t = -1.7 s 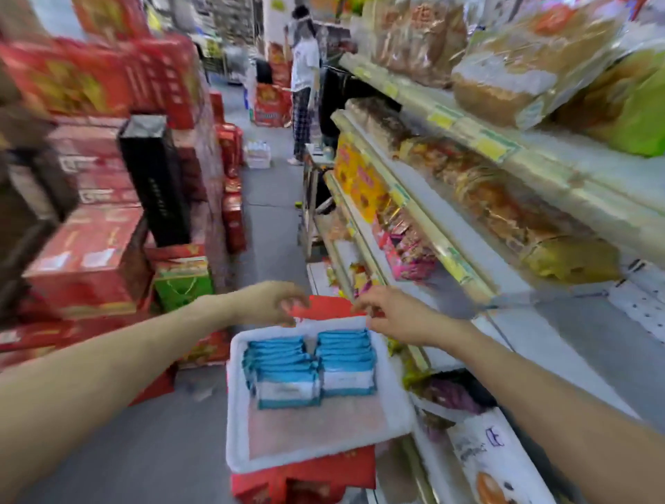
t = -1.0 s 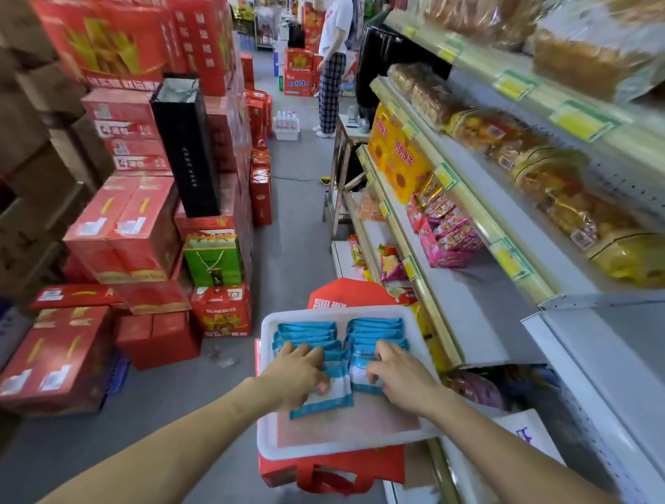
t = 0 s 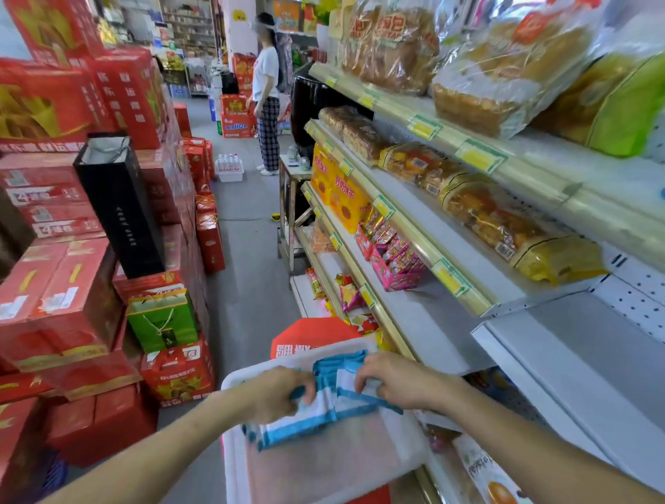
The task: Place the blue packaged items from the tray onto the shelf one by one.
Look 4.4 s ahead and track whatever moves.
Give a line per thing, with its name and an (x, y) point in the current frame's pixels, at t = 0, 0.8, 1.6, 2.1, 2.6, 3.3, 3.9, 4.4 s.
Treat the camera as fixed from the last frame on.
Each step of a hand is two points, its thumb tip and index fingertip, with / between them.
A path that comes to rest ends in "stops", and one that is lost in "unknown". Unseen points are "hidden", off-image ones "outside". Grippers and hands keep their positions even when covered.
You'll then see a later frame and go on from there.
blue and white wipes pack: (295, 419) outside outside hidden outside hidden hidden hidden
blue and white wipes pack: (368, 389) outside outside outside hidden hidden hidden hidden
left hand: (288, 406)/(305, 403) outside outside unknown
right hand: (383, 384)/(359, 389) outside outside unknown

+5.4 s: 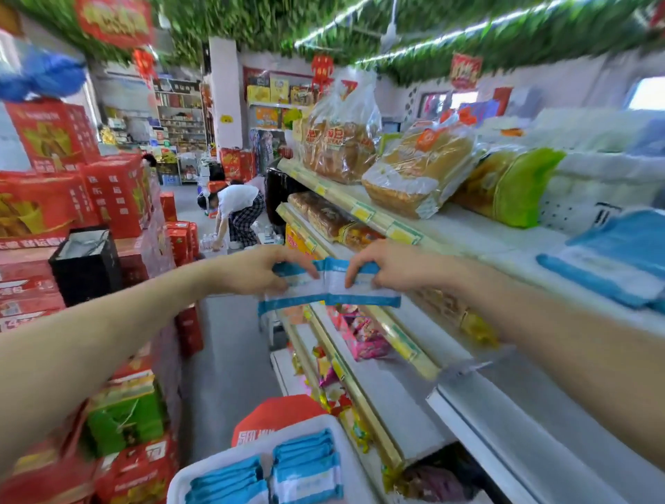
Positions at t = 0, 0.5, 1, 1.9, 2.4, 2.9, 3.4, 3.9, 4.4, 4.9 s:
blue and white wipes pack: (292, 289) (647, 214) outside outside outside stops
blue and white wipes pack: (362, 284) outside outside hidden hidden hidden hidden hidden hidden hidden
blue and white wipes pack: (235, 499) (235, 499) (235, 499) (235, 499) (235, 499) (235, 499) (235, 499) outside (233, 499) (350, 243)
blue and white wipes pack: (308, 483) (308, 483) (308, 483) (308, 483) (308, 483) (308, 483) (308, 483) (308, 488) (298, 476) (423, 243)
left hand: (282, 284)/(317, 277) (593, 214)/outside outside outside outside (398, 247)/(411, 236) (230, 465)/(242, 449) outside (221, 493)/(246, 485) (349, 235)/(365, 241)
right hand: (376, 279)/(348, 284) outside outside unknown

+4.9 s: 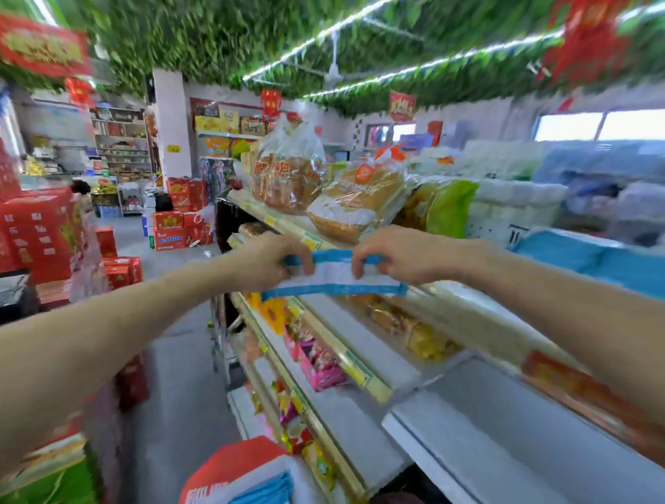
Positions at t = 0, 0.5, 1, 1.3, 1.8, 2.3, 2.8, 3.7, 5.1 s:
blue and white wipes pack: (293, 277) outside outside outside outside outside stops
blue and white wipes pack: (361, 273) outside outside outside hidden hidden hidden hidden hidden
blue and white wipes pack: hidden hidden hidden hidden hidden hidden outside outside (193, 401)
blue and white wipes pack: hidden hidden hidden hidden hidden hidden outside outside (285, 380)
left hand: (294, 269)/(310, 274) outside outside outside outside outside (356, 317)/(373, 298) outside (196, 384)/(224, 390)
right hand: (387, 267)/(361, 276) outside outside outside outside outside (408, 302)/(399, 296) outside (311, 368)/(275, 373)

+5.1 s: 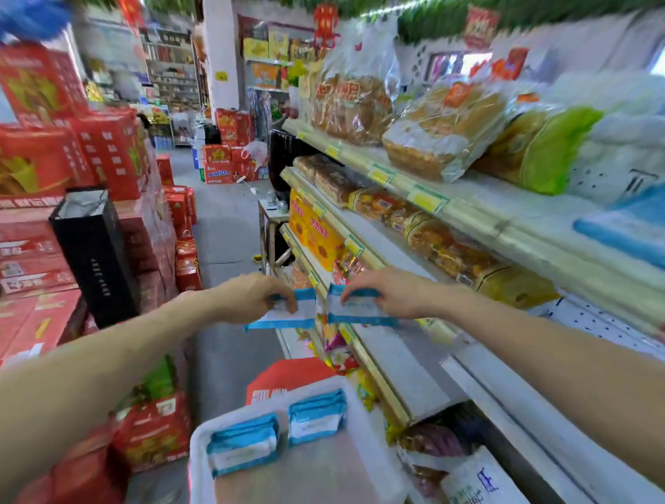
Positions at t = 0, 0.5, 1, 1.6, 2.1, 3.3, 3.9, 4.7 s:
blue and white wipes pack: (283, 312) (568, 130) outside outside hidden hidden hidden hidden
blue and white wipes pack: (362, 307) outside outside outside outside hidden hidden hidden
blue and white wipes pack: (244, 453) (244, 453) (244, 453) (244, 453) (244, 453) (244, 453) (247, 452) (260, 451)
left hand: (268, 301)/(293, 310) (506, 133)/(544, 140) outside outside unknown
right hand: (380, 301)/(344, 301) outside outside outside unknown

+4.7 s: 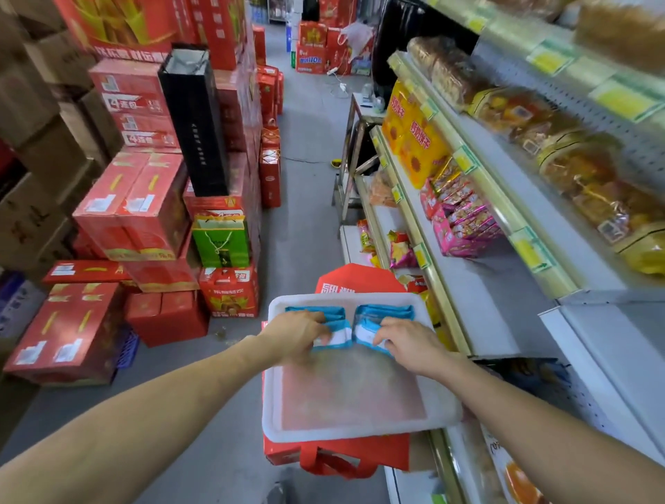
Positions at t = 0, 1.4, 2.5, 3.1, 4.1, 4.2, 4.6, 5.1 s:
blue and white wipes pack: (316, 313) hidden hidden hidden (323, 322) (322, 323) (321, 328) (341, 285)
blue and white wipes pack: (386, 313) hidden hidden hidden (381, 320) (381, 320) (378, 326) (394, 292)

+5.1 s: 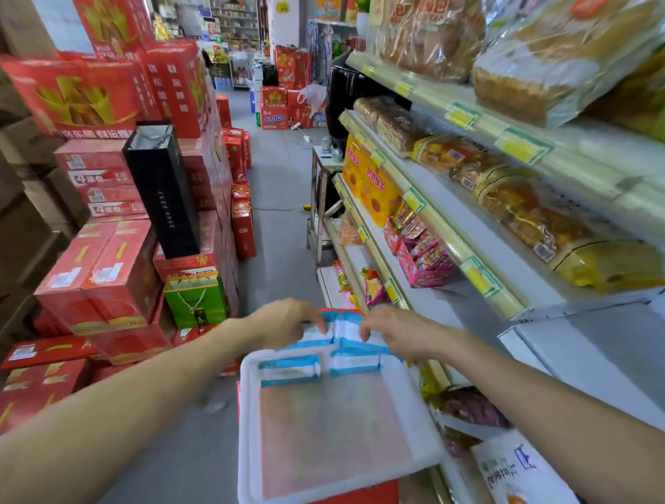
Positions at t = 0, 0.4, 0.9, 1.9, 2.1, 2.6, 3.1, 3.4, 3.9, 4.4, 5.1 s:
blue and white wipes pack: (309, 334) (469, 162) outside hidden hidden hidden hidden hidden hidden hidden hidden
blue and white wipes pack: (361, 334) (581, 178) hidden hidden hidden hidden hidden hidden hidden hidden hidden
blue and white wipes pack: (289, 371) (289, 371) (289, 371) (289, 371) (289, 371) (289, 371) (289, 371) (289, 371) (297, 366) (304, 378) (512, 141)
blue and white wipes pack: (355, 362) (355, 362) (355, 362) (355, 362) (355, 362) (355, 362) (355, 362) (355, 362) (350, 358) (352, 364) outside
left hand: (293, 328)/(325, 332) (450, 155)/(491, 168) outside unknown
right hand: (391, 335)/(365, 339) (632, 187)/(574, 184) unknown

